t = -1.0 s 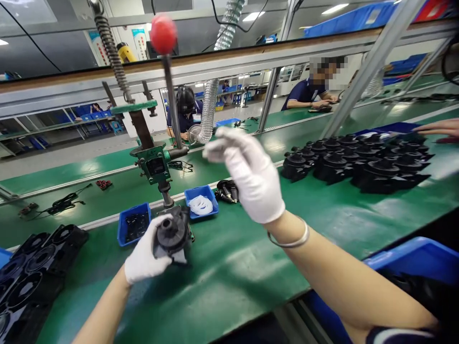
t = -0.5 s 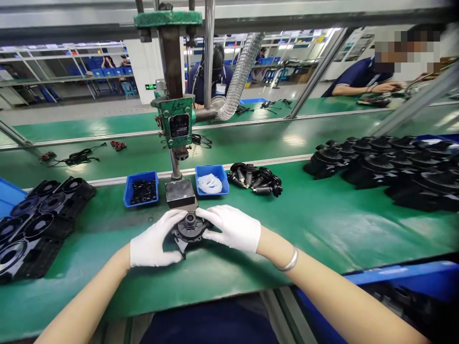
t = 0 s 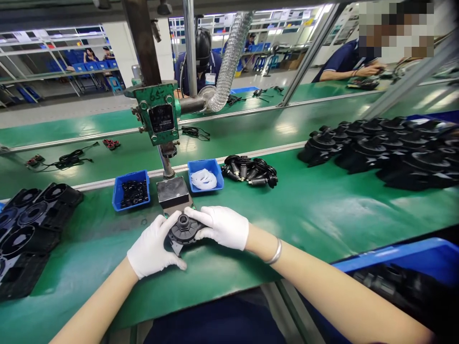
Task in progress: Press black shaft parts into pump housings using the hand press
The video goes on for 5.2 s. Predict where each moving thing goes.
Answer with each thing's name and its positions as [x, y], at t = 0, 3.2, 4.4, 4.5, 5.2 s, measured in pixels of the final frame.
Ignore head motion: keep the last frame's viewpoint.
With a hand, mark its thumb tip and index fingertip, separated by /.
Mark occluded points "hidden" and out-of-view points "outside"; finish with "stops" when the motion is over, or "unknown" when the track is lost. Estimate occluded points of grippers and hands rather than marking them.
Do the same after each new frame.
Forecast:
black shaft with round flange: hidden [262, 175] [195, 223] stops
left hand: [183, 266]/[179, 212] [186, 227]/[187, 211] [189, 232]/[190, 220] [188, 231]/[188, 220] [185, 230]/[186, 219]
right hand: [195, 235]/[185, 210] [274, 188]/[264, 179] [197, 201]/[189, 203] [198, 202]/[189, 203] [200, 211]/[190, 211]

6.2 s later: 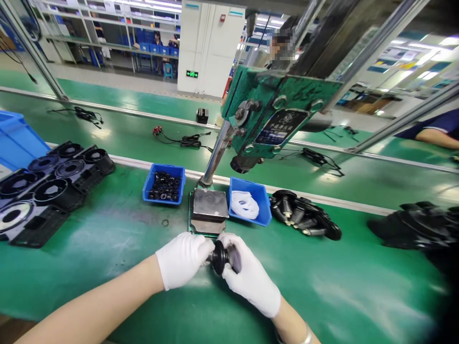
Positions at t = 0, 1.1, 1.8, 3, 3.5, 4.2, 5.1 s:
black shaft with round flange: [217, 257] [216, 245] [227, 241] [250, 230] [258, 228] [233, 239] [226, 244]
left hand: [208, 257]/[209, 254] [183, 180]/[180, 176] [208, 225]/[208, 223] [284, 279]/[271, 268] [288, 303]/[273, 289] [209, 220]/[210, 226] [219, 237]/[212, 213]
right hand: [226, 268]/[222, 250] [226, 258]/[226, 245] [243, 252]/[250, 244] [272, 251]/[283, 242] [276, 247]/[285, 239] [255, 254]/[260, 242] [246, 262]/[251, 251]

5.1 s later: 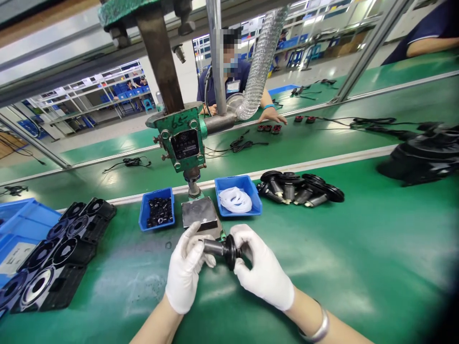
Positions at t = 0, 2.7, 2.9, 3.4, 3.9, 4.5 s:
black shaft with round flange: [222, 249] [228, 244] [224, 247] [227, 245] [231, 245] [243, 241]
small black seal ring: hidden [207, 237] [204, 240] [206, 237] [208, 236] [223, 230]
black pump housing: [47, 290] [78, 286] [127, 278] [173, 267] [156, 267] [192, 277]
left hand: [203, 245]/[198, 224] [98, 292]/[79, 282] [127, 302]/[104, 263] [184, 287]/[165, 249] [161, 281]/[155, 244] [197, 281]/[197, 274]
right hand: [242, 261]/[239, 249] [237, 244]/[239, 234] [232, 251]/[235, 237] [238, 249]/[241, 236] [242, 251]/[246, 237] [261, 246]/[256, 233]

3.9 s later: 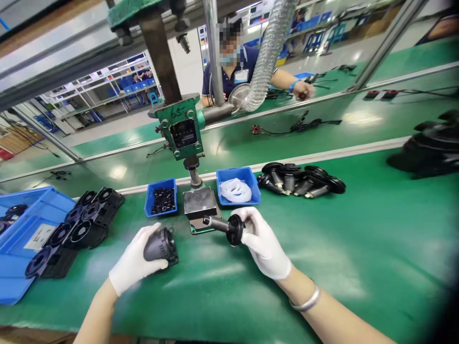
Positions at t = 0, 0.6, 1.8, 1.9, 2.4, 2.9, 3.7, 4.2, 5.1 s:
black shaft with round flange: [227, 227] [239, 224] [227, 282] [228, 281] [229, 275] [237, 255] [225, 246] [226, 244] [239, 249]
small black seal ring: [207, 220] [220, 214] hidden hidden hidden hidden hidden hidden hidden
black pump housing: [161, 246] [192, 254] [202, 281] [203, 279] [207, 275] [224, 262] [200, 246] [207, 249] [219, 261]
left hand: [165, 259]/[160, 228] [197, 260]/[197, 254] [188, 283]/[195, 260] [190, 283]/[196, 261] [195, 260]/[204, 249] [216, 234]/[224, 233] [229, 276]/[208, 219] [231, 276]/[211, 221] [235, 293]/[221, 236]
right hand: [237, 232]/[242, 221] [254, 228]/[251, 218] [237, 297]/[236, 280] [237, 297]/[236, 280] [235, 292]/[229, 272] [235, 266]/[226, 243] [222, 266]/[213, 226] [276, 252]/[260, 238] [246, 282]/[225, 254]

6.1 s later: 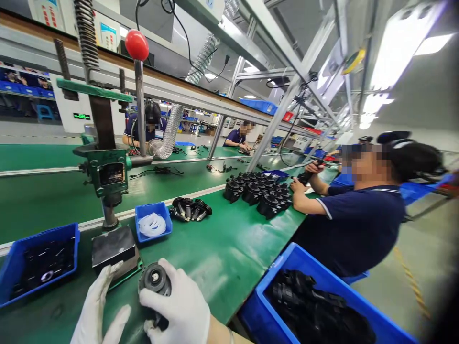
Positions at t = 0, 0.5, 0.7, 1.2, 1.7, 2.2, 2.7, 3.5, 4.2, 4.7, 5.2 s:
black shaft with round flange: [155, 279] [140, 294] [140, 291] [142, 290] [143, 289] [136, 286] [137, 286] [135, 284] [134, 281] [136, 278] [140, 280]
black pump housing: [154, 289] [139, 304] [137, 302] [141, 299] [142, 298] [136, 295] [136, 295] [135, 295] [134, 290] [135, 287] [141, 289]
thin white washer: hidden hidden hidden hidden hidden hidden [152, 210] [132, 284] hidden hidden hidden
left hand: [123, 304]/[105, 270] [147, 335]/[122, 268] [146, 327]/[126, 262] [144, 322]/[126, 261] [144, 325]/[127, 265] [136, 319]/[119, 265] [137, 319]/[119, 264] [120, 292]/[123, 291] [134, 327]/[123, 258] [139, 309]/[121, 255] [139, 310]/[124, 261]
right hand: [151, 326]/[143, 300] [151, 308]/[152, 265] [158, 281]/[153, 263] [181, 254]/[172, 268] [173, 234]/[168, 242] [151, 214]/[151, 215] [158, 209]/[156, 210] [145, 306]/[141, 276] [154, 295]/[158, 297] [173, 242]/[164, 250] [173, 267]/[167, 264]

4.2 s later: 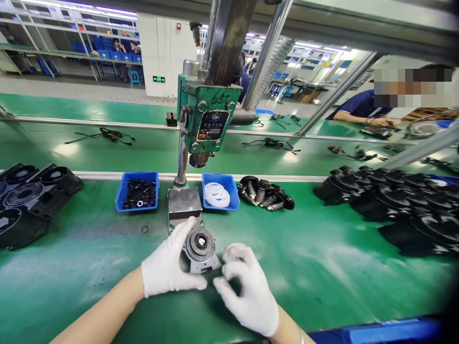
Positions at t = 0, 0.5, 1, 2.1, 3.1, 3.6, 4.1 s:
black shaft with round flange: [201, 243] [203, 241] [205, 244] [251, 260] [210, 259] stops
black pump housing: [200, 250] [201, 249] [205, 252] [241, 263] [209, 266] stops
left hand: [198, 279]/[193, 218] [204, 268]/[190, 214] [202, 267]/[193, 220] [191, 255]/[186, 223] [212, 291]/[197, 226] [210, 285]/[197, 225] [208, 287]/[196, 225]
right hand: [221, 268]/[226, 273] [252, 228]/[238, 231] [244, 252]/[236, 245] [235, 289]/[228, 265] [233, 267]/[225, 245] [270, 244]/[254, 253] [228, 256]/[222, 229]

